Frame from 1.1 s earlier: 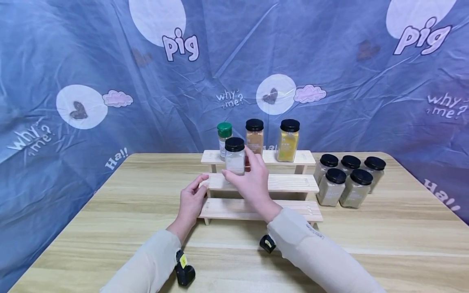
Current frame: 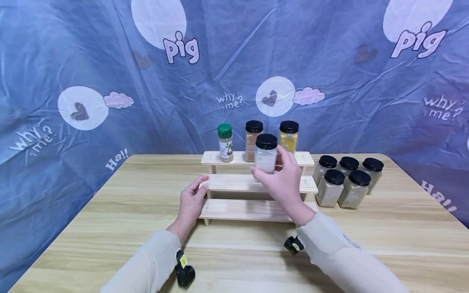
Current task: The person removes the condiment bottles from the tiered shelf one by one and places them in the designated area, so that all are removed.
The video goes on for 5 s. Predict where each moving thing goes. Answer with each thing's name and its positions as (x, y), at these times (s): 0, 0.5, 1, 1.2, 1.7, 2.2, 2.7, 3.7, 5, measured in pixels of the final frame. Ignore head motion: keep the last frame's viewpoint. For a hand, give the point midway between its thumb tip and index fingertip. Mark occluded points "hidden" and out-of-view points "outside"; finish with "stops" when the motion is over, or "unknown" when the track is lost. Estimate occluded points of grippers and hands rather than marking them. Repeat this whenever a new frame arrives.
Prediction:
black-lidded jar of white powder: (265, 155) (284, 156) (309, 157) (318, 159) (342, 163) (365, 164) (391, 167) (396, 180) (380, 191)
right hand: (266, 157) (286, 157) (311, 158) (321, 161) (345, 165) (366, 168) (394, 170) (399, 183) (386, 196)

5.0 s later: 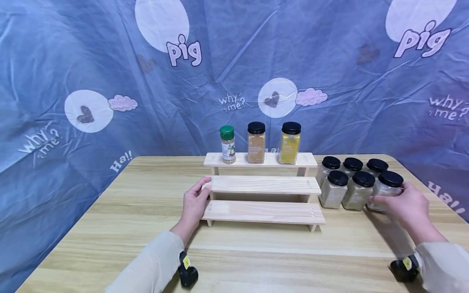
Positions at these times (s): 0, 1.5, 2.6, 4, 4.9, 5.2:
right hand: (391, 197) (403, 172) (338, 132) (294, 143) (293, 145) (297, 144)

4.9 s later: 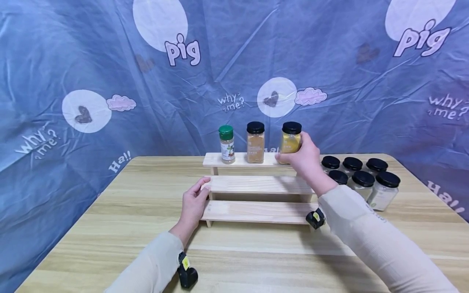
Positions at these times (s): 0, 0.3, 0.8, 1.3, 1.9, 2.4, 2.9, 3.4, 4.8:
black-lidded jar of yellow spice: (290, 142) (294, 141) (305, 143) (319, 147) (338, 162) (348, 180) (351, 193) (348, 201) (344, 209)
right hand: (292, 145) (297, 144) (306, 146) (320, 151) (337, 168) (347, 186) (347, 195) (348, 205) (346, 212)

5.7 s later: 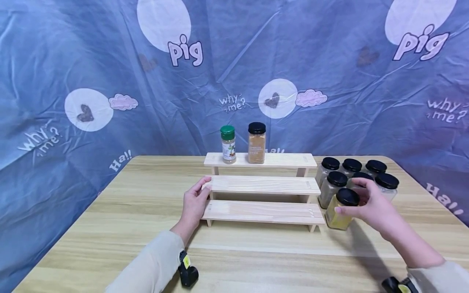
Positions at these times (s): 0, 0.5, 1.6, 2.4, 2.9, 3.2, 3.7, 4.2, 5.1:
black-lidded jar of brown spice: (256, 143) (256, 143) (256, 143) (256, 143) (256, 143) (257, 143) (258, 143) (260, 138) (284, 134)
right hand: (353, 196) (344, 173) (301, 149) (270, 142) (261, 141) (260, 141) (260, 142) (262, 136) (288, 132)

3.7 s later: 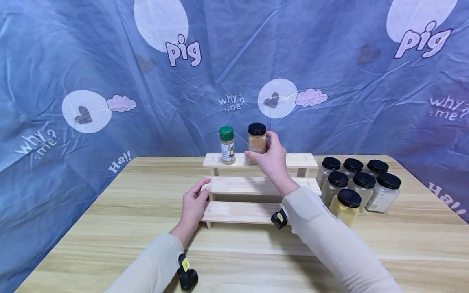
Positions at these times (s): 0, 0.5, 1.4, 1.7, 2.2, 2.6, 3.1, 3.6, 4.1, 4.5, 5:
black-lidded jar of brown spice: (257, 143) (259, 139) (284, 134) (297, 142) (321, 153) (341, 162) (369, 176) (392, 187) (392, 196) (385, 200) (378, 207)
right hand: (259, 143) (262, 137) (287, 133) (300, 141) (324, 153) (345, 162) (374, 174) (395, 186) (395, 198) (389, 209) (378, 211)

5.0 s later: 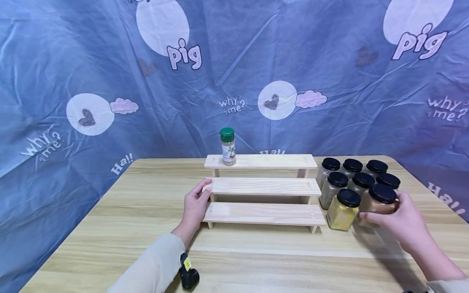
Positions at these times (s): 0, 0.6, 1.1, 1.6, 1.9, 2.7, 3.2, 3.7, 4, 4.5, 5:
black-lidded jar of brown spice: (377, 206) (371, 210) (368, 210) (364, 205) stops
right hand: (377, 211) (372, 211) (370, 215) (376, 202) (379, 182) (362, 147) (331, 136) (304, 131) (290, 130) (268, 133) (249, 137)

